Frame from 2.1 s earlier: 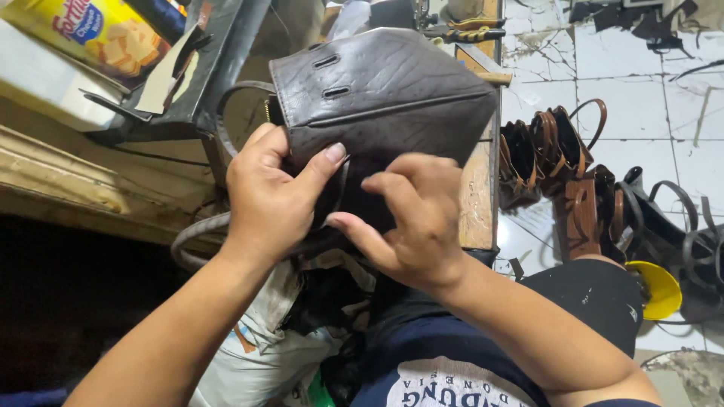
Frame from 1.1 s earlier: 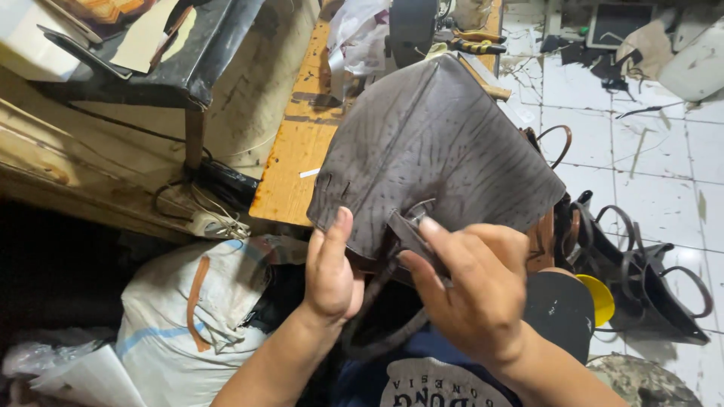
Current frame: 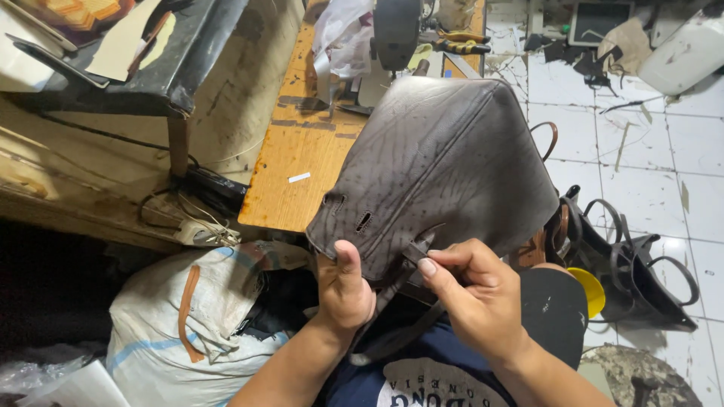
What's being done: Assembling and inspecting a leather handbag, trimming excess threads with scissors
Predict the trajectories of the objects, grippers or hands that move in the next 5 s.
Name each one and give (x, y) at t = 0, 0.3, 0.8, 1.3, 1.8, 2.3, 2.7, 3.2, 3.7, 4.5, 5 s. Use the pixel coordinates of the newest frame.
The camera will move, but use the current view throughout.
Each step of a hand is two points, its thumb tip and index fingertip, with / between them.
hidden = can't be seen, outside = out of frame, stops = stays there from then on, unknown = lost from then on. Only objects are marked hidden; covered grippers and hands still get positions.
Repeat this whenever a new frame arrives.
dark brown leather handbag: (441, 181) (445, 180) (435, 176) (441, 181) (439, 181) (447, 184) (443, 181) (457, 184) (432, 179) (411, 161) (415, 155)
left hand: (341, 245)/(342, 206) (361, 259)/(363, 202) (336, 233)/(343, 202) (352, 253)/(351, 209) (360, 265)/(367, 204) (352, 263)/(390, 224) (359, 258)/(377, 224) (397, 268)/(402, 226) (347, 230)/(344, 196) (340, 229)/(348, 191) (358, 230)/(362, 196)
right hand: (427, 267)/(432, 262) (427, 266)/(435, 264) (417, 270)/(412, 242) (422, 272)/(427, 258) (418, 276)/(428, 269) (429, 269)/(437, 261) (423, 265)/(427, 252) (425, 275)/(435, 252) (422, 273)/(413, 244) (399, 241)/(401, 232) (407, 237)/(407, 229)

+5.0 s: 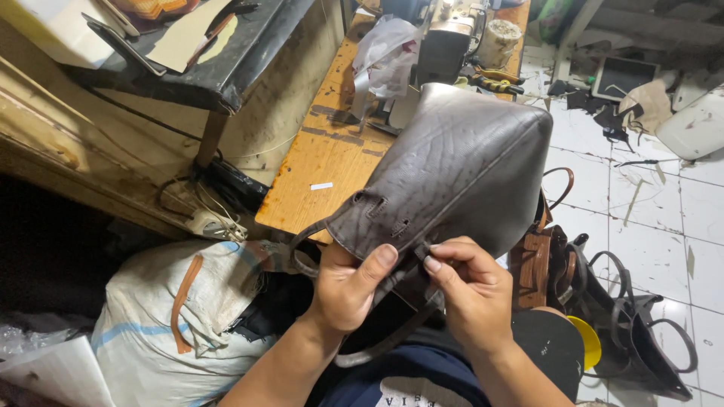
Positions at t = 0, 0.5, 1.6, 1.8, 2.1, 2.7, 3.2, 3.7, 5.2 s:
dark brown leather handbag: (455, 184) (449, 188) (463, 189) (466, 190) (466, 188) (475, 193) (480, 188) (481, 196) (467, 195)
left hand: (390, 249)/(398, 215) (380, 229)/(377, 196) (390, 233)/(400, 207) (392, 235)/(398, 206) (401, 235)/(406, 201) (421, 241)/(429, 224) (424, 241)/(434, 206) (417, 243)/(419, 214) (416, 238)/(415, 212)
right hand: (431, 262)/(433, 254) (426, 260)/(428, 253) (437, 265)/(441, 262) (435, 261)/(440, 260) (437, 267)/(447, 235) (448, 261)/(443, 257) (453, 254)/(451, 243) (442, 279)/(438, 270) (440, 297)/(459, 287)

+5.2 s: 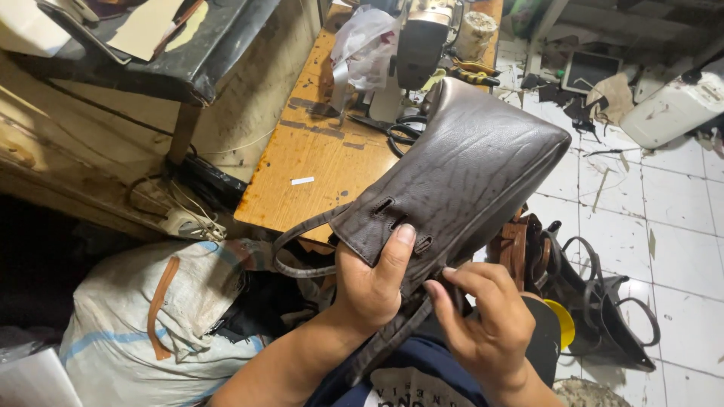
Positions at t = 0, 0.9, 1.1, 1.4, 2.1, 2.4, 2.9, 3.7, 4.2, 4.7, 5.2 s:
dark brown leather handbag: (455, 183) (470, 192) (477, 190) (477, 186) (465, 183) (463, 183) (462, 179) (471, 184) (469, 180) (465, 177) (464, 174)
left hand: (406, 227)/(404, 202) (412, 240)/(402, 201) (429, 245)/(432, 203) (413, 259)/(383, 234) (406, 257)/(403, 232) (400, 255)/(402, 236) (414, 257)/(400, 232) (415, 254)/(428, 243) (440, 266)/(438, 240) (435, 265)/(430, 232) (434, 265)/(430, 240)
right hand: (430, 285)/(449, 274) (436, 283)/(452, 289) (449, 278)/(461, 277) (440, 282)/(451, 268) (428, 266)/(435, 253) (423, 262)/(432, 254) (425, 248)/(429, 245) (443, 259)/(442, 243) (451, 259)/(459, 243) (443, 259)/(448, 236) (447, 261)/(451, 236)

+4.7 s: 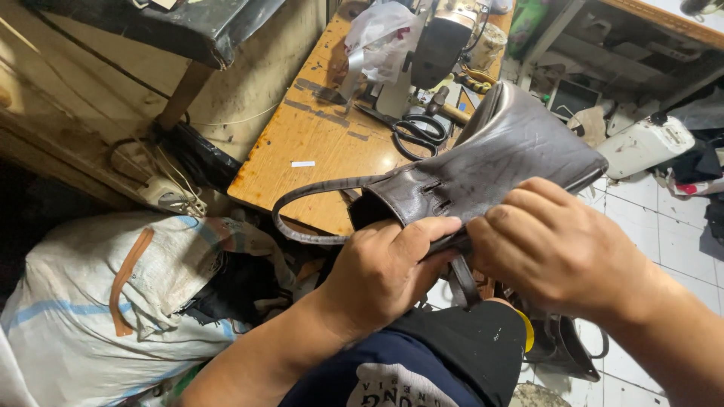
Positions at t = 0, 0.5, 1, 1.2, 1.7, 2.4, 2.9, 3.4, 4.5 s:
dark brown leather handbag: (498, 170) (497, 167) (492, 170) (462, 175) (308, 180) (383, 154) (426, 163) (444, 175) (446, 178)
black scissors: (407, 130) (407, 130) (407, 130) (407, 130) (407, 130) (438, 202) (492, 329) (448, 340) (431, 340)
left hand: (455, 254)/(454, 221) (453, 253)/(454, 228) (433, 232)/(438, 222) (393, 211)/(394, 201) (230, 205)/(194, 200) (332, 215)/(323, 200) (390, 230)/(385, 219) (410, 257)/(406, 240) (411, 259)/(404, 246)
right hand: (467, 247)/(473, 226) (472, 249)/(475, 226) (518, 225)/(518, 222) (604, 174)/(610, 172) (473, 188)/(469, 190) (442, 139)/(448, 147) (525, 354)/(435, 336) (487, 359)/(400, 377) (473, 365)/(384, 381)

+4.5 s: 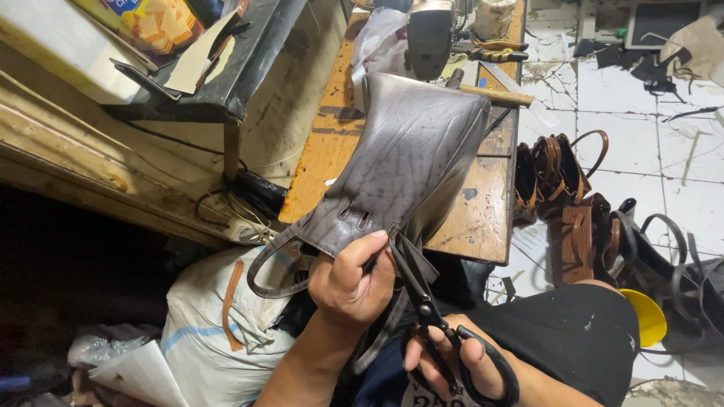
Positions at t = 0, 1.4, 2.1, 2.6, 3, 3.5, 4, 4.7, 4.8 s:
black scissors: (434, 322) (431, 325) (421, 322) stops
right hand: (472, 342)/(405, 367) (475, 359)/(400, 370) (413, 348)/(423, 369) (429, 358)/(404, 372) (431, 352)/(404, 374) (424, 351)/(398, 373) (422, 358)/(397, 373) (428, 354)/(398, 376) (427, 354)/(394, 373)

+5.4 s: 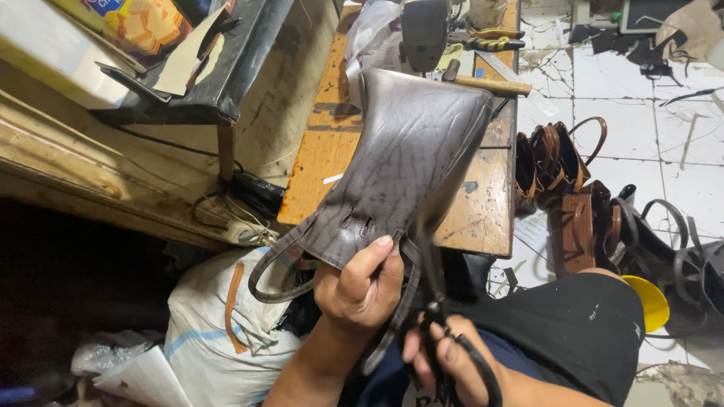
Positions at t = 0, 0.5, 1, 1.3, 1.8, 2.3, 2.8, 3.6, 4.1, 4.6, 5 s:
dark brown leather handbag: (405, 165) (392, 163) (336, 171) (357, 153) (389, 115) (389, 113) (366, 112) (371, 111) (372, 111) (371, 106) (375, 105)
black scissors: (438, 317) (462, 294) (479, 160) (469, 182) hidden hidden hidden hidden hidden hidden hidden
left hand: (392, 248)/(385, 245) (378, 243)/(365, 239) (282, 230)/(264, 228) (317, 223)/(304, 213) (355, 196)/(354, 179) (370, 192)/(375, 173) (384, 200)/(368, 161) (390, 194)/(376, 161) (368, 188)/(372, 164) (366, 178)/(363, 159) (349, 183)/(349, 167)
right hand: (441, 343)/(406, 359) (470, 321)/(423, 322) (482, 172)/(500, 168) (469, 149)/(464, 141) (402, 208)/(383, 166) (376, 179)/(423, 185) (365, 182)/(398, 166) (380, 183)/(400, 166) (384, 167)/(381, 154) (393, 152)/(375, 146) (371, 158)/(351, 152)

